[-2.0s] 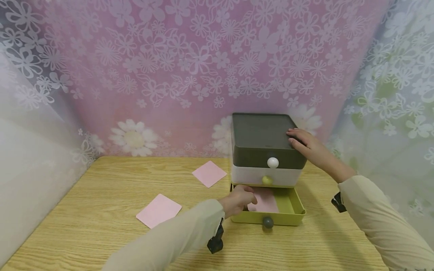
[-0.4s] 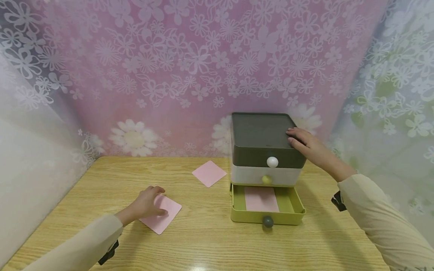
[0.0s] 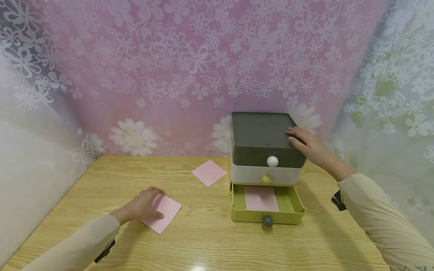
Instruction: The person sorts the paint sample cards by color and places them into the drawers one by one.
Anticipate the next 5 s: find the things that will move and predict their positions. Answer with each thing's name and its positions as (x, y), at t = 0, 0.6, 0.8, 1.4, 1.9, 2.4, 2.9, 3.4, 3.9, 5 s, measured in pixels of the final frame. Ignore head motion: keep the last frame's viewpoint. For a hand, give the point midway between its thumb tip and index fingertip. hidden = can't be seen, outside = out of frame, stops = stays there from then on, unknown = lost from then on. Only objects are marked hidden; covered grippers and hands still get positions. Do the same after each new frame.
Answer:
pink paint sample card: (161, 213) (159, 213) (157, 212) (155, 208) (161, 197) (191, 190) (232, 195) (261, 201) stops
left hand: (169, 204) (167, 207) (167, 205) (164, 195) (167, 181) (190, 181) (226, 190) (253, 198) (258, 197) (257, 194)

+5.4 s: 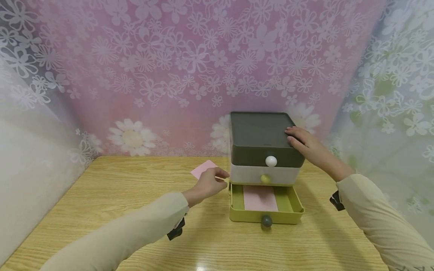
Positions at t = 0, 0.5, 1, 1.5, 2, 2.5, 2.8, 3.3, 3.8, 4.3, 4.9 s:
pink paint sample card: (205, 169) (205, 169) (210, 173) (209, 174) (205, 173) (205, 177) (209, 187) (240, 203) (259, 203) (261, 198) (261, 199)
left hand: (232, 180) (213, 174) (209, 173) (208, 174) (205, 175) (205, 175) (208, 183) (235, 198) (255, 200) (258, 197) (261, 199)

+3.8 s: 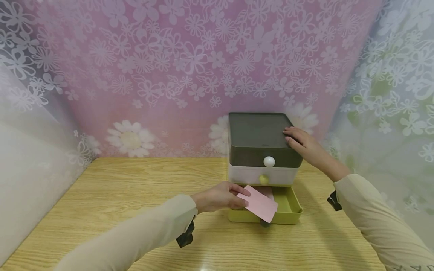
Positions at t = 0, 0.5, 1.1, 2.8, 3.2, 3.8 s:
yellow-green drawer with dark knob: (266, 209) (266, 209) (266, 209) (266, 209) (265, 207) (262, 197)
left hand: (253, 200) (256, 197) (260, 200) (270, 224) (272, 223) (270, 206)

